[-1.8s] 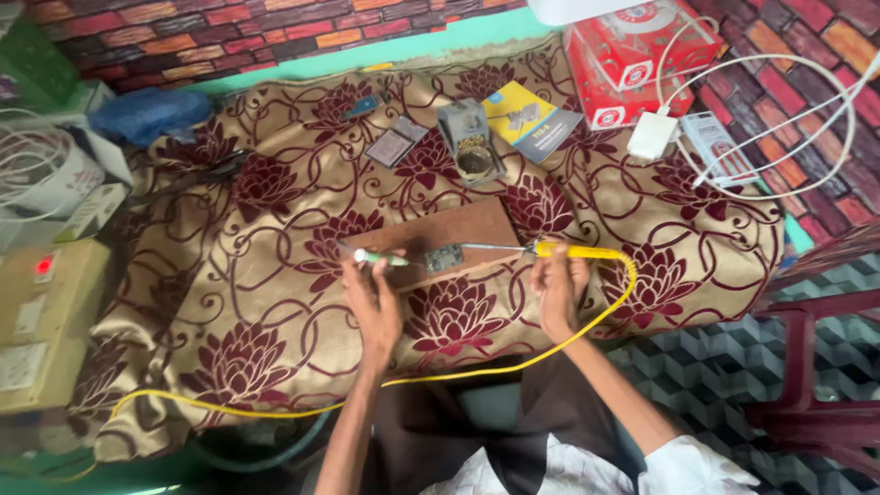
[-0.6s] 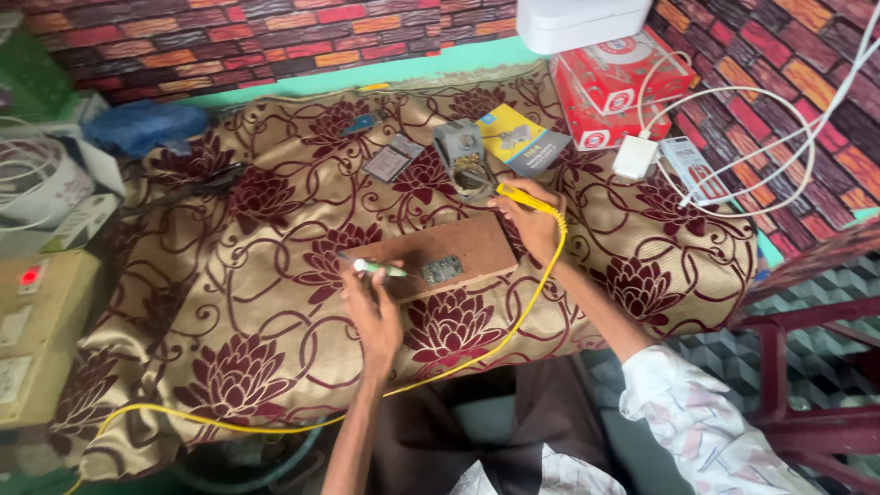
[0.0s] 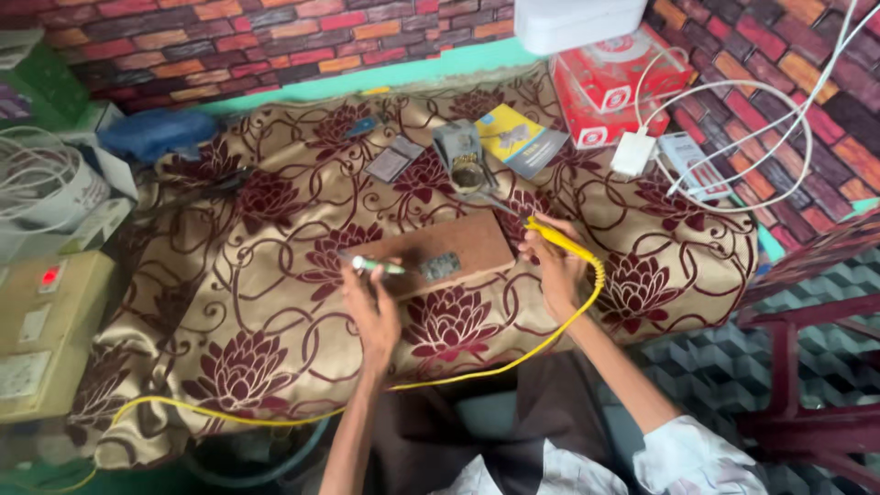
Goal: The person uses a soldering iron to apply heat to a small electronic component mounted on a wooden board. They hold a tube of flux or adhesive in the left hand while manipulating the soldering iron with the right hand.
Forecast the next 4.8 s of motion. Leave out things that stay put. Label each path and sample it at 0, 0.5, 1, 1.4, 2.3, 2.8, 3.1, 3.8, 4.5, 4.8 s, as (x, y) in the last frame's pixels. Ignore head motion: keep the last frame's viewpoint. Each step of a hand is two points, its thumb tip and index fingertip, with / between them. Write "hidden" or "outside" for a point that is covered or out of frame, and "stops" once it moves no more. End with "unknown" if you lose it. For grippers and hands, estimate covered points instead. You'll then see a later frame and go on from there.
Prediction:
yellow soldering iron: (545, 231) (538, 267) (530, 271) (561, 243) (515, 194) (545, 245) (542, 265) (537, 273) stops
right hand: (531, 234)/(538, 216) (531, 257)/(520, 255) (525, 262)/(518, 267) (570, 234)/(555, 244) (499, 190)/(503, 177) (555, 233)/(539, 235) (551, 252)/(540, 260) (542, 262)/(535, 271) (540, 262)/(531, 272) (540, 260)/(540, 265)

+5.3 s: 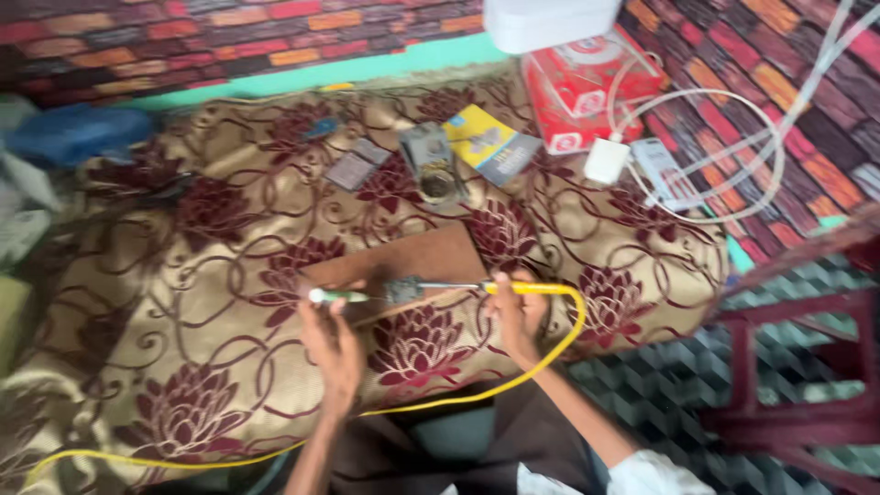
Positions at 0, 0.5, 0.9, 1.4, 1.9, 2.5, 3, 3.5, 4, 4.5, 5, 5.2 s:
yellow soldering iron: (503, 287) (536, 226) (501, 199) (500, 202) (529, 271) (515, 285) (513, 286) (515, 292) (511, 297) stops
green tube with white cap: (337, 296) (330, 294) (329, 292) (334, 290) (356, 287) (344, 290) (347, 291) (348, 296) (348, 298) (335, 299) (345, 300) (342, 299)
left hand: (335, 300)/(331, 288) (329, 296)/(325, 290) (327, 291)/(322, 288) (333, 293)/(329, 286) (354, 289)/(354, 286) (344, 292)/(343, 286) (345, 296)/(346, 287) (345, 298)/(347, 294) (345, 304)/(347, 298) (335, 304)/(334, 298) (345, 304)/(338, 297) (344, 304)/(337, 296)
right hand: (501, 281)/(498, 287) (547, 223)/(537, 219) (492, 194)/(491, 178) (492, 202)/(491, 186) (544, 259)/(532, 266) (522, 275)/(513, 282) (526, 278)/(513, 282) (519, 283)/(509, 289) (519, 290)/(508, 292) (521, 289)/(510, 292) (514, 287)/(510, 298) (510, 289)/(505, 299)

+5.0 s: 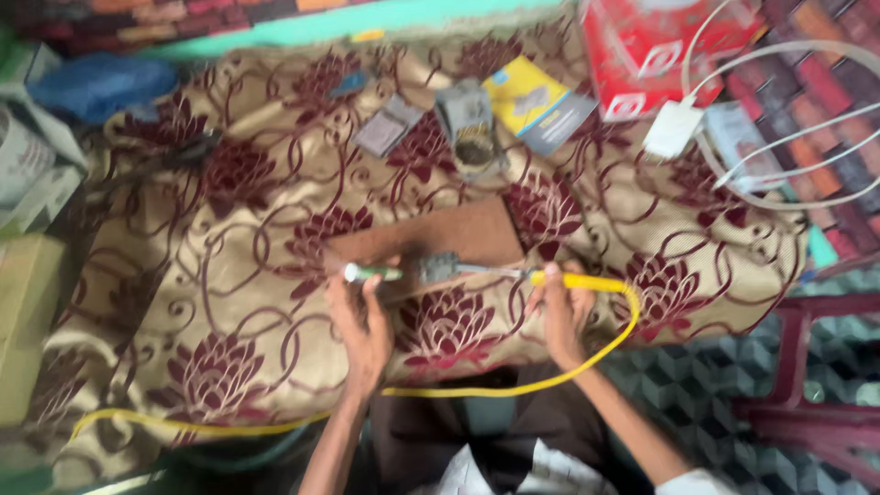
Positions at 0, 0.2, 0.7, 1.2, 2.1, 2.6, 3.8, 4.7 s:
yellow soldering iron: (547, 278) (543, 279) (548, 277) (547, 277) (561, 194) (535, 181) (556, 262) (548, 267)
right hand: (550, 269)/(545, 279) (545, 270)/(539, 280) (557, 266)/(546, 275) (552, 271)/(540, 275) (559, 191)/(554, 183) (525, 177)/(523, 164) (566, 248)/(552, 258) (553, 254)/(549, 261)

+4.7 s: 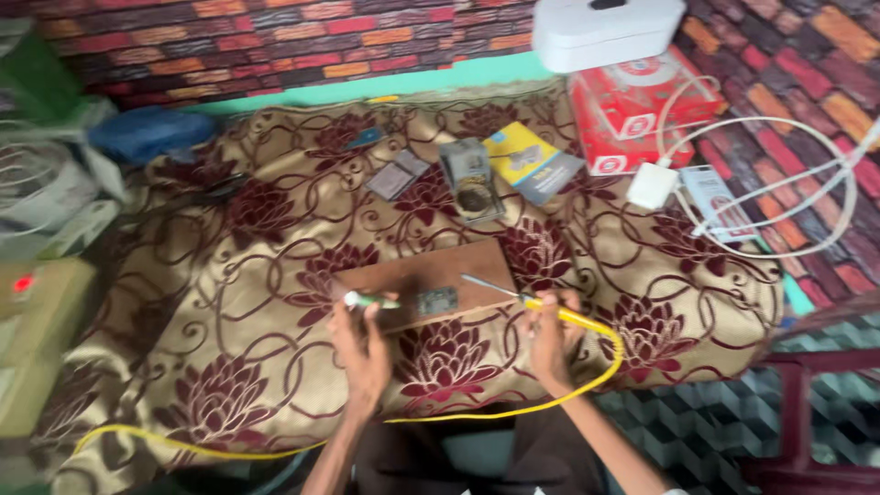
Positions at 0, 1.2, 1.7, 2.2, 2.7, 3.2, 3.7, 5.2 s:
yellow soldering iron: (542, 307) (546, 314) (519, 277) (524, 274) (522, 273) (508, 262) (476, 247) (520, 224)
right hand: (546, 294)/(543, 302) (543, 298)/(545, 314) (499, 267)/(518, 278) (504, 263)/(522, 279) (507, 259)/(520, 278) (476, 264)/(506, 268) (453, 244)/(480, 254) (503, 220)/(506, 212)

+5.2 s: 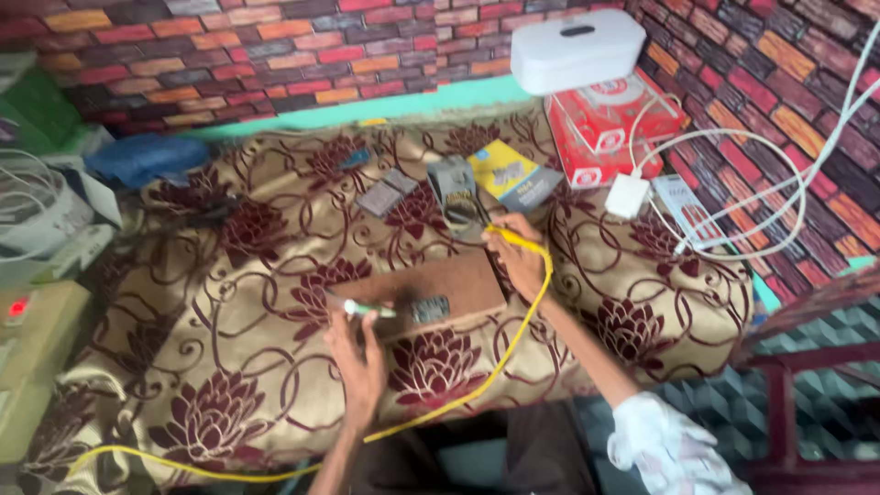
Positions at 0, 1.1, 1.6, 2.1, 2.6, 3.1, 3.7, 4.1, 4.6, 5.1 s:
yellow soldering iron: (506, 235) (527, 297) (539, 293) (543, 299) (537, 300) (531, 296) (540, 295) (534, 295) (533, 287) (504, 267)
green tube with white cap: (369, 309) hidden (411, 346) (376, 307) (373, 312) (383, 315) (379, 311) (385, 313) stops
left hand: (369, 318)/(366, 312) (719, 471)/(727, 437) (417, 354)/(409, 343) (375, 313)/(377, 305) (371, 321)/(372, 315) (381, 331)/(377, 322) (378, 325)/(375, 317) (383, 324)/(380, 322) (386, 324)/(384, 318) (389, 323)/(387, 318)
right hand: (490, 232)/(492, 224) (515, 292)/(523, 275) (544, 282)/(535, 278) (554, 281)/(540, 293) (543, 285)/(531, 291) (537, 281)/(526, 287) (549, 277)/(536, 295) (542, 279)/(532, 296) (529, 272)/(534, 292) (488, 263)/(506, 279)

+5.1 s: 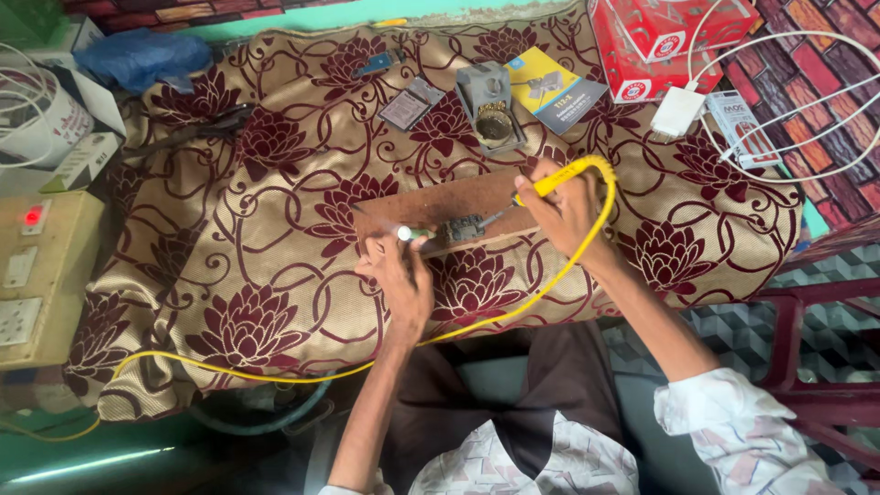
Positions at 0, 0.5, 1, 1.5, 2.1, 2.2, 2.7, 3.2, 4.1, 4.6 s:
yellow soldering iron: (539, 188) (513, 179) (524, 177) (575, 198) (548, 144) (540, 145) (569, 163) (569, 221) (570, 241) (569, 234)
right hand: (521, 184)/(540, 202) (489, 178)/(515, 192) (500, 172)/(524, 182) (572, 183)/(580, 202) (543, 152)/(543, 133) (534, 152)/(532, 135) (573, 166)/(570, 152) (583, 208)/(567, 216) (581, 232)/(573, 236) (590, 231)/(576, 226)

